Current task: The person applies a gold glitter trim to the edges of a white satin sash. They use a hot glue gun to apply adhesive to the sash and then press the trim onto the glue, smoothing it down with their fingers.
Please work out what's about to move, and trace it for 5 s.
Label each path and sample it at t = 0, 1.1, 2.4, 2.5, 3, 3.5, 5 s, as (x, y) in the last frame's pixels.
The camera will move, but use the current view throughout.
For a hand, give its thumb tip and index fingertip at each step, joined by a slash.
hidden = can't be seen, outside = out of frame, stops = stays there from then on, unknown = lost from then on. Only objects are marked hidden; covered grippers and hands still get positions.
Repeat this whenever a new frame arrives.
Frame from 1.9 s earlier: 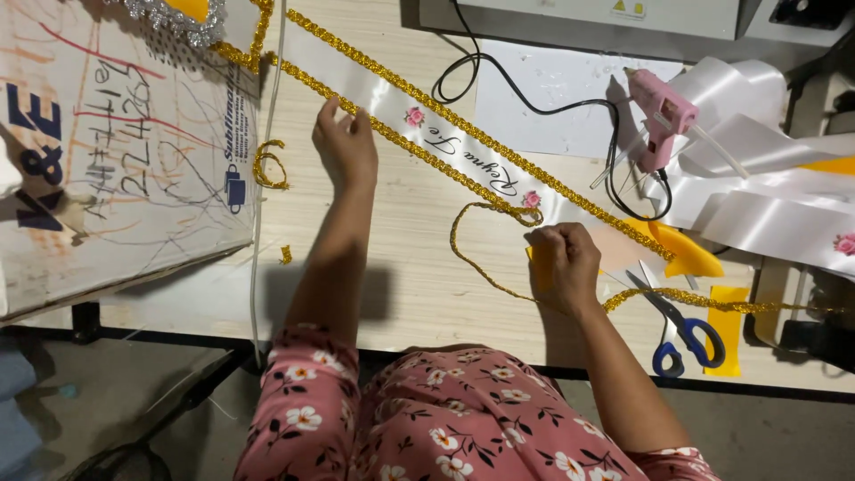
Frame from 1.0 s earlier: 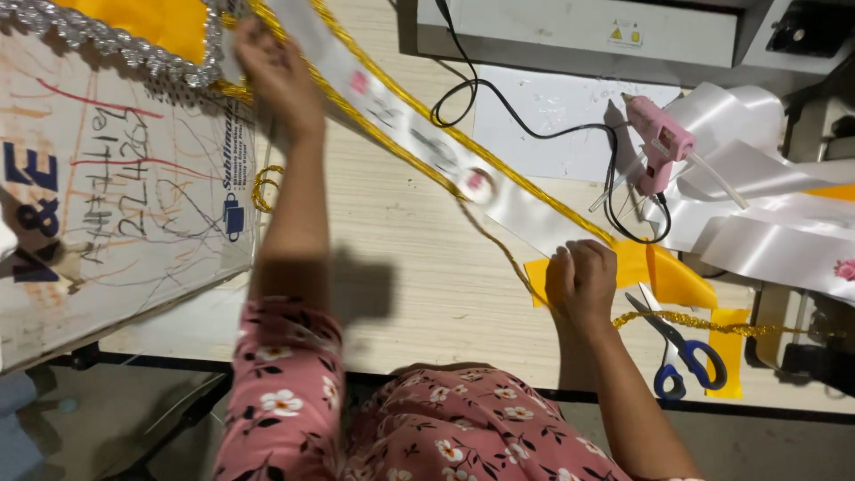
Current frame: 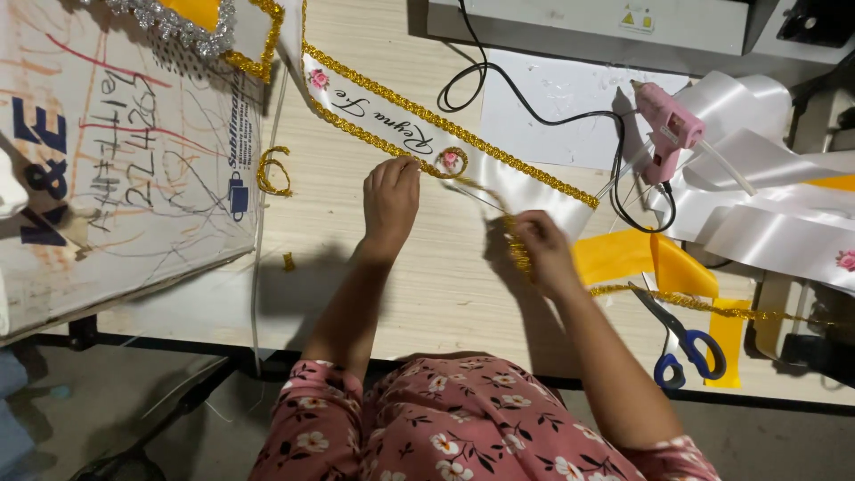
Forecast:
white satin sash with gold edging: (381, 119) (374, 121) (381, 137) stops
gold glitter trim: (516, 240) (501, 223) (483, 211) (480, 210) (482, 253) stops
left hand: (418, 174)/(415, 164) (414, 169)/(411, 161) (426, 177)/(415, 163) (438, 182)/(422, 178) (429, 182)/(425, 175) stops
right hand: (518, 226)/(518, 222) (509, 211)/(495, 212) (482, 215)/(488, 214) (476, 216)/(480, 215) (530, 228)/(536, 198) (553, 245)/(557, 215) (663, 143)/(675, 145)

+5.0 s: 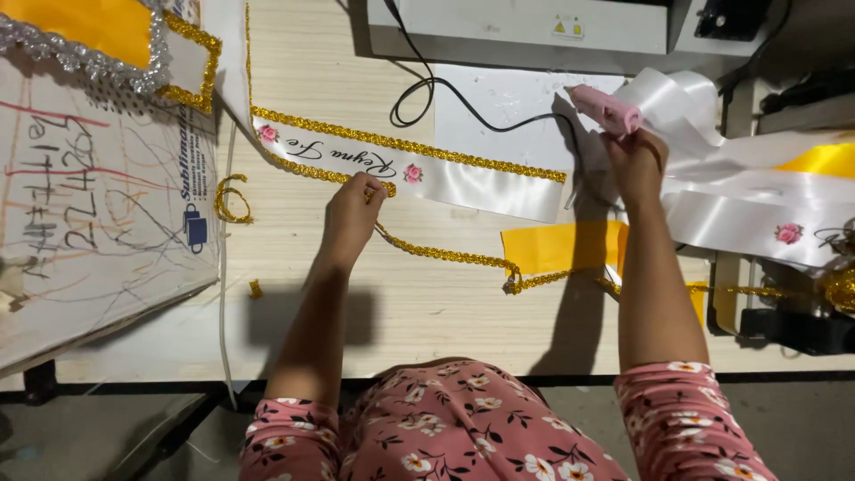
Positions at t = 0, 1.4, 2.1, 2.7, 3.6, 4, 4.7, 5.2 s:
gold glitter trim: (452, 257) (438, 246) (432, 239) stops
pink hot glue gun: (608, 112) (453, 171) (424, 164) (413, 162) (424, 165) (437, 170) (466, 177) (484, 184)
left hand: (384, 190)/(376, 189) (369, 180)/(359, 169) (357, 175)/(359, 170) stops
right hand: (604, 137)/(615, 138) (460, 183)/(461, 171) (428, 177)/(443, 174) (421, 179)/(432, 167) (432, 180)/(446, 171) (443, 185)/(457, 178) (474, 191)/(486, 184) (492, 197)/(504, 190)

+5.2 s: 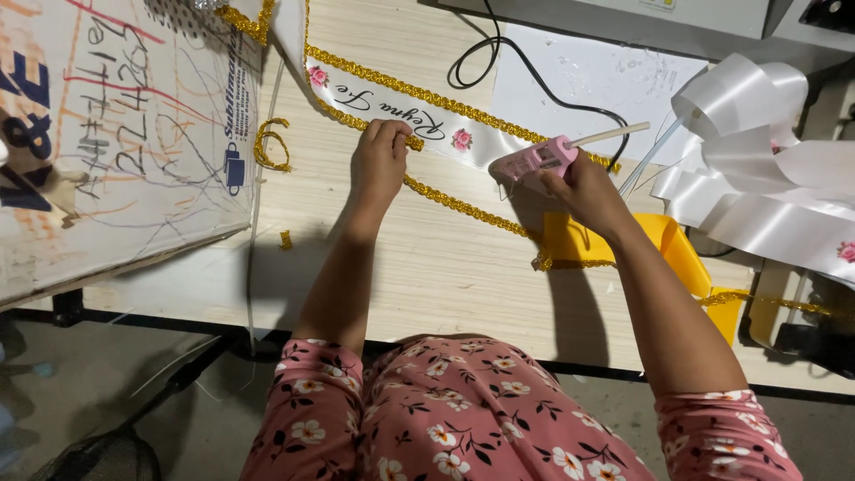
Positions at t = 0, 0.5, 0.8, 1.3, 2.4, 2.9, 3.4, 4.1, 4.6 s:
white satin sash with gold edging: (387, 111) (388, 112) (388, 110) (393, 113) (403, 112) stops
gold glitter trim: (474, 212) (476, 213) (473, 212) (475, 218) (449, 221) (517, 196) (521, 184) stops
pink hot glue gun: (538, 160) (555, 168) (556, 178) (720, 119) (699, 110) stops
left hand: (404, 134)/(408, 132) (403, 135)/(408, 134) (402, 135)/(408, 134) (407, 147)/(408, 135) (421, 168)/(430, 146) (422, 171)/(434, 146) (423, 171)/(438, 147) (430, 178)/(459, 158) (425, 165)/(430, 149)
right hand: (543, 176)/(555, 170) (558, 184)/(571, 177) (560, 199)/(580, 195) (701, 137)/(710, 140) (447, 180)/(446, 185) (525, 199)/(524, 196) (532, 186)/(537, 187) stops

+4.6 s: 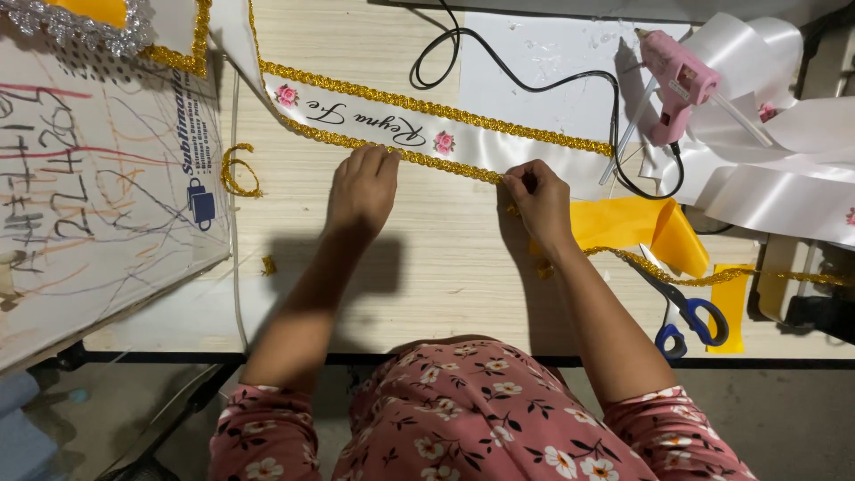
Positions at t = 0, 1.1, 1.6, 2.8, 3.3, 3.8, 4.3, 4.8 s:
gold glitter trim: (494, 178) (493, 181) (494, 178) (487, 175) (502, 178) (505, 178) (473, 174) (484, 179)
left hand: (392, 169)/(395, 152) (439, 190)/(449, 163) (438, 191)/(449, 164) (445, 194)/(463, 164) (445, 197)/(463, 165) (441, 196)/(463, 165) (387, 180)/(387, 158) (388, 183)/(388, 159)
right hand: (507, 176)/(513, 176) (507, 183)/(516, 181) (507, 178)/(515, 175) (499, 179)/(503, 173) (464, 201)/(467, 180) (473, 202)/(475, 181) (506, 198)/(491, 173) (415, 205)/(417, 216)

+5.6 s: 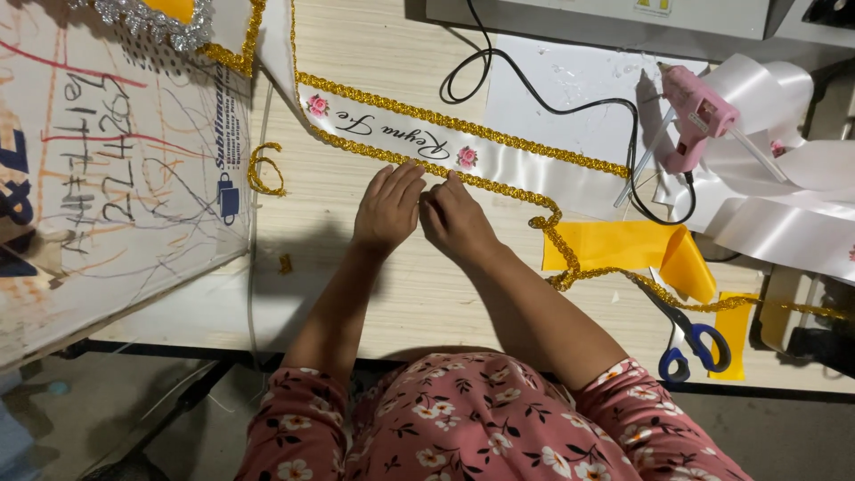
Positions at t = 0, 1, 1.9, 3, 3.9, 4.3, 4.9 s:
white satin sash with gold edging: (391, 131) (395, 130) (392, 131) (390, 133) (381, 132) (375, 136) (355, 150)
gold glitter trim: (510, 191) (520, 192) (543, 204) (586, 221) (576, 212) (561, 213) (552, 209)
left hand: (415, 193)/(420, 180) (412, 192)/(423, 179) (491, 203)/(497, 194) (505, 204)/(517, 193) (468, 181)/(467, 167) (285, 108)/(255, 98) (322, 139)/(271, 110)
right hand: (424, 206)/(429, 199) (493, 215)/(500, 213) (558, 238)/(566, 234) (632, 229)/(625, 237) (589, 229)/(596, 214) (588, 223)/(592, 217) (577, 212)/(576, 206)

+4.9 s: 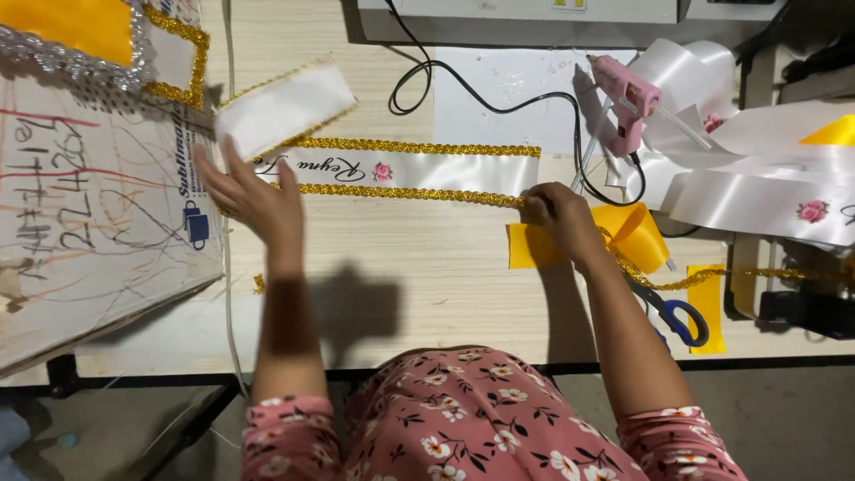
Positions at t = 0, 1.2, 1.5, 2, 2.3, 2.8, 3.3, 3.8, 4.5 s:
gold glitter trim: (508, 202) (496, 235) (494, 238) (488, 234) stops
pink hot glue gun: (627, 98) (622, 82) (684, 61) (500, 187) (488, 182) (484, 180) (487, 181) (498, 180) (526, 182)
left hand: (282, 161)/(228, 140) (437, 197)/(425, 195) (434, 198)/(430, 193) (436, 193)/(423, 197) stops
right hand: (531, 201)/(530, 196) (619, 103)/(637, 97) (666, 95)/(668, 89) (516, 196)/(520, 189) (502, 191)/(513, 187) (497, 191)/(511, 184) (501, 192)/(518, 182) (513, 192)/(529, 183) (543, 194)/(555, 185)

